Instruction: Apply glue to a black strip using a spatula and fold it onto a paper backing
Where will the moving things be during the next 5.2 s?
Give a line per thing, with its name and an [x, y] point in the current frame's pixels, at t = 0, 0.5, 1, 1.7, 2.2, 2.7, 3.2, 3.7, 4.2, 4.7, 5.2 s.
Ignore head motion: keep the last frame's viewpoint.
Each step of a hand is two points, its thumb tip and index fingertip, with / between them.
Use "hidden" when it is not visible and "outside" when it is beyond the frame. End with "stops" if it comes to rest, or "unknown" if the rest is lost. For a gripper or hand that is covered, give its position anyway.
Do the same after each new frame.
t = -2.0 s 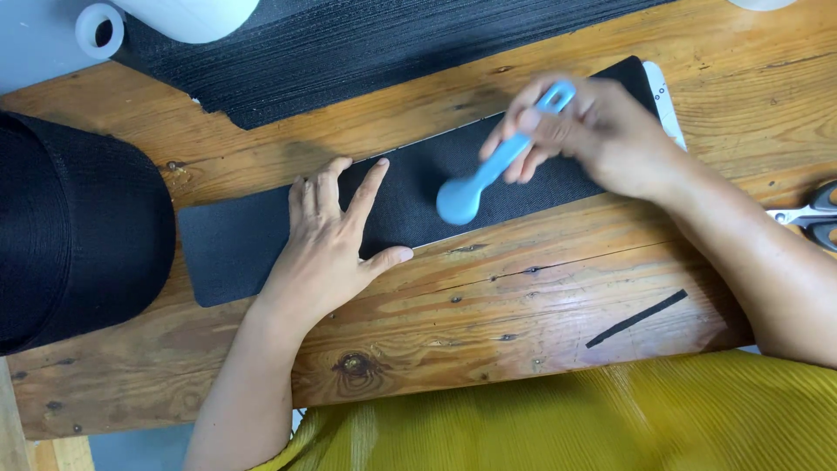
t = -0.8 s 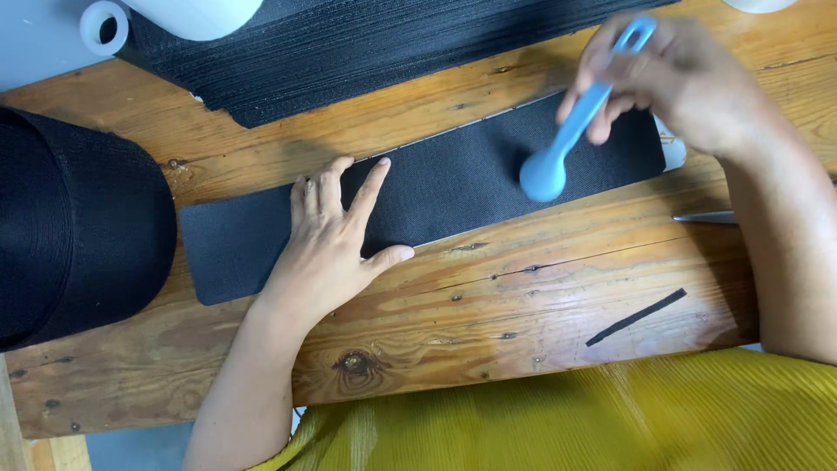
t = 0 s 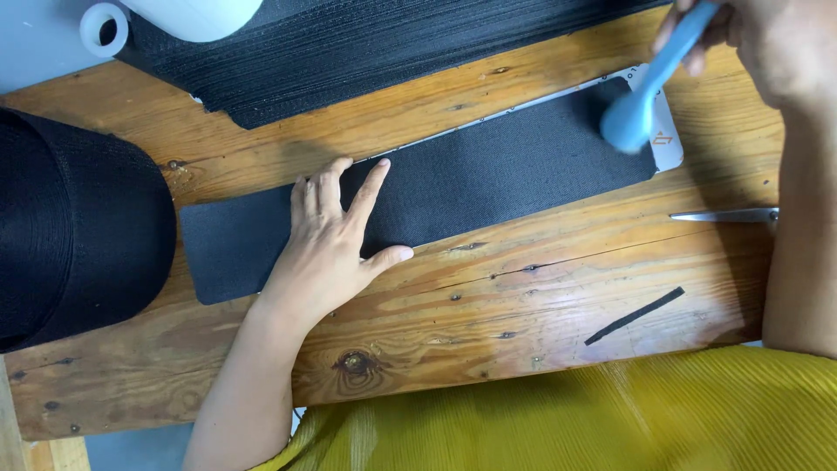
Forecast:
light blue brush: [658, 72] [604, 79] [558, 115] [489, 164] [513, 129] [556, 71] [621, 26] [614, 50] stops
wide black fabric strip: [421, 190] [421, 190] [421, 190] [421, 190] [422, 189] [420, 192] [422, 190] [429, 177] [453, 151] [530, 58] [516, 106]
white printed paper backing: [664, 131] [664, 131] [664, 131] [664, 131] [660, 88] [557, 149] [462, 205] stops
left hand: [408, 249]/[382, 163] [407, 248]/[382, 163] [410, 248]/[373, 157] [410, 248]/[375, 161] [410, 251]/[367, 154] [410, 259]/[367, 154] [395, 231]/[367, 160] [393, 216]/[361, 150] [377, 205]/[353, 144] [272, 169]/[240, 106] [260, 159]/[245, 130]
right hand: outside/[688, 9] [642, 8]/[629, 39] [573, 53]/[570, 84] [507, 122]/[498, 139] [534, 83]/[522, 103] [586, 28]/[576, 47] [643, 15]/[638, 19] [645, 29]/[662, 50] [652, 48]/[640, 36] outside [738, 40]/[718, 4]

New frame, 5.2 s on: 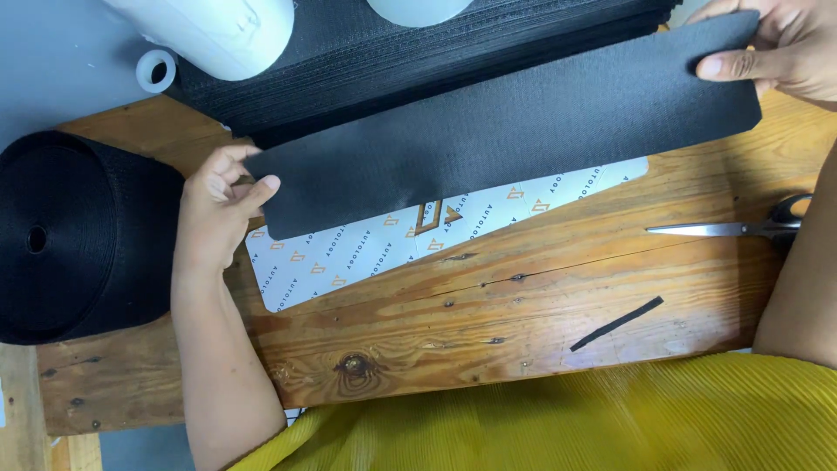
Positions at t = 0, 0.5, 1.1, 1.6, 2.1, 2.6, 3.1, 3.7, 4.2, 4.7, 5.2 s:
wide black fabric strip: [504, 132] [466, 150] [430, 169] [423, 169] [420, 175] [420, 173] [419, 173] [416, 178] [414, 182] stops
left hand: [275, 180]/[264, 154] [263, 203]/[258, 162] [369, 241]/[357, 149] [358, 221]/[347, 156] [359, 231]/[344, 154] [359, 218]/[349, 162] [349, 207]/[348, 169] [367, 207]/[350, 180] [361, 201]/[348, 188] [356, 201]/[348, 198] [365, 213]/[354, 168]
right hand: [701, 72]/[683, 42] [644, 85]/[631, 68] [614, 96]/[607, 81] [521, 188]/[507, 91] [507, 204]/[478, 99] [500, 176]/[488, 131] [483, 176]/[478, 131] [481, 168]/[481, 147] [481, 165]/[484, 161] stops

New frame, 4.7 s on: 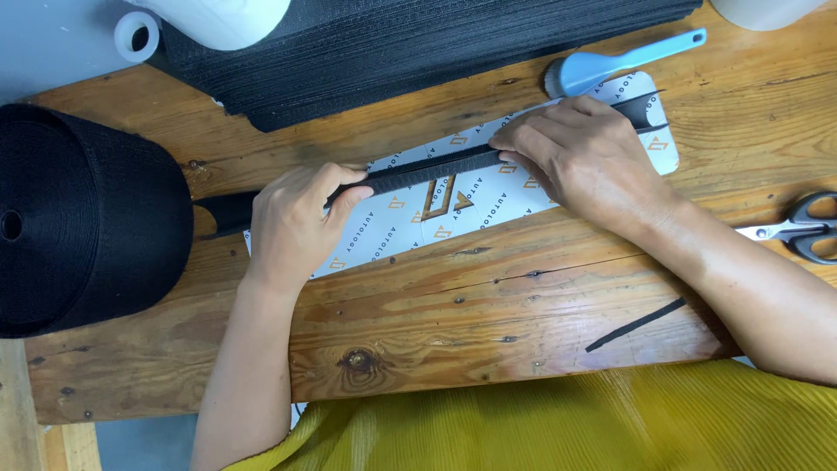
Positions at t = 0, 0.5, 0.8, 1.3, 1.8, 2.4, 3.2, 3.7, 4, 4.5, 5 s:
wide black fabric strip: [428, 167] [425, 170] [422, 176] [411, 161] [398, 164] [399, 169] [398, 168] [400, 175] [409, 173] [429, 180] [430, 182]
left hand: [365, 185]/[356, 181] [374, 199]/[365, 149] [384, 205]/[361, 168] [358, 197]/[337, 161] [354, 198]/[337, 164] [355, 202]/[333, 164] [363, 199]/[335, 172] [365, 195]/[346, 180] [370, 194]/[353, 181] [393, 207]/[373, 185] [394, 208]/[378, 176]
right hand: [504, 147]/[500, 143] [504, 150]/[500, 147] [495, 187]/[491, 132] [540, 177]/[539, 74] [580, 151]/[571, 107] [579, 170]/[567, 107] [584, 128]/[587, 113] [598, 121]/[595, 116] [598, 131]/[596, 106] [516, 192]/[522, 138] [522, 167]/[529, 158]

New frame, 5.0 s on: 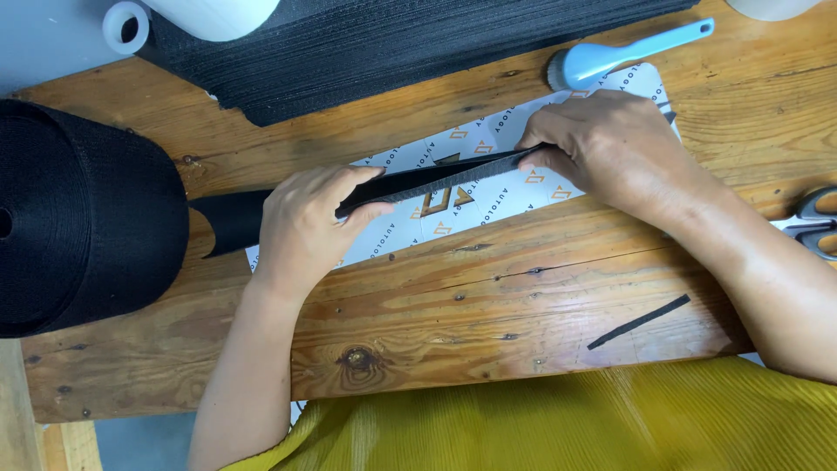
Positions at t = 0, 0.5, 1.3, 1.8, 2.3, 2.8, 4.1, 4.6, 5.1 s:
wide black fabric strip: [429, 178] [447, 166] [513, 165] [511, 170] [512, 185] [551, 159] [555, 166] [564, 151] [565, 151]
left hand: [392, 205]/[375, 173] [390, 200]/[365, 183] [402, 224]/[380, 158] [398, 210]/[385, 188] [406, 210]/[392, 196] [383, 210]/[359, 162] [382, 219]/[366, 180] [356, 201]/[336, 184] [355, 194]/[328, 192]
right hand: [522, 163]/[529, 153] [537, 154]/[545, 113] [515, 166]/[532, 155] [520, 178]/[528, 160] [485, 202]/[492, 177] [513, 162]/[523, 153] [489, 183]/[501, 170] [506, 166]/[521, 154] [511, 162]/[519, 157]

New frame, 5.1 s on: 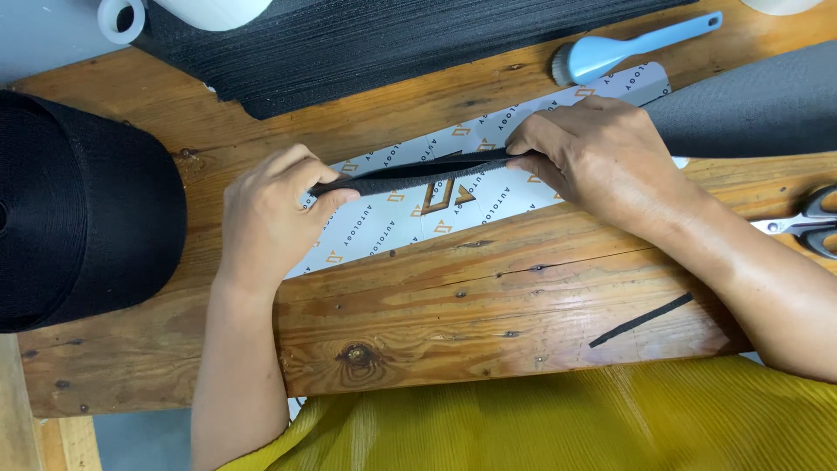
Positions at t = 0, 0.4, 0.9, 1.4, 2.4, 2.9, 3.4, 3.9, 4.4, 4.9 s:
wide black fabric strip: [569, 147] [554, 163] [516, 169] [523, 172] [478, 168] [469, 184] [462, 182] [447, 176] [425, 196] [401, 183]
left hand: [356, 189]/[328, 186] [393, 221]/[374, 150] [389, 197]/[368, 172] [419, 218]/[405, 180] [384, 199]/[372, 170] [409, 209]/[397, 186] [403, 203]/[391, 187] [390, 211]/[382, 159] [401, 203]/[384, 187] [384, 193]/[366, 180]
right hand: [514, 157]/[523, 153] [492, 186]/[505, 155] [492, 196]/[490, 136] [482, 185]/[491, 176] [495, 173]/[506, 152] [479, 181]/[491, 176] [489, 200]/[484, 157] [505, 164]/[516, 151] [483, 186]/[492, 179] [549, 196]/[532, 132]

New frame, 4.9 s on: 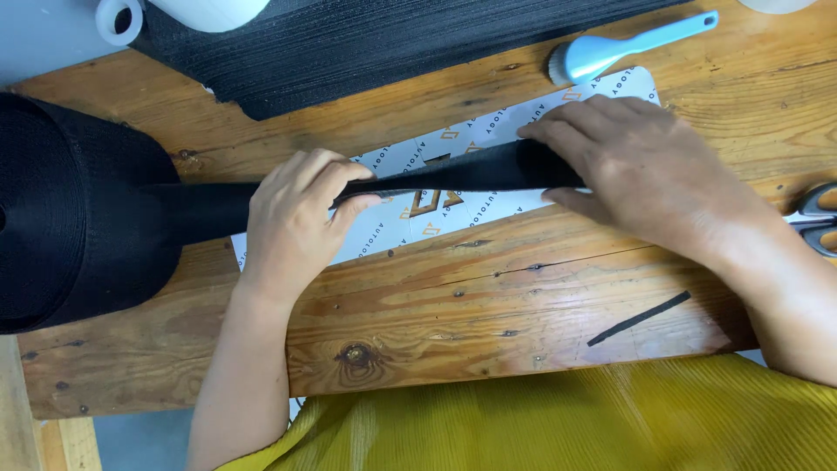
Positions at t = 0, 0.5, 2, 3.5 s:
wide black fabric strip: [399, 183] [407, 186] [398, 177] [434, 178]
left hand: [382, 193]/[364, 180] [397, 224]/[375, 163] [387, 203]/[365, 160] [399, 229]/[388, 143]
right hand: [547, 195]/[529, 131] [548, 147]/[551, 140] [564, 192]/[539, 103] [531, 208]/[500, 111]

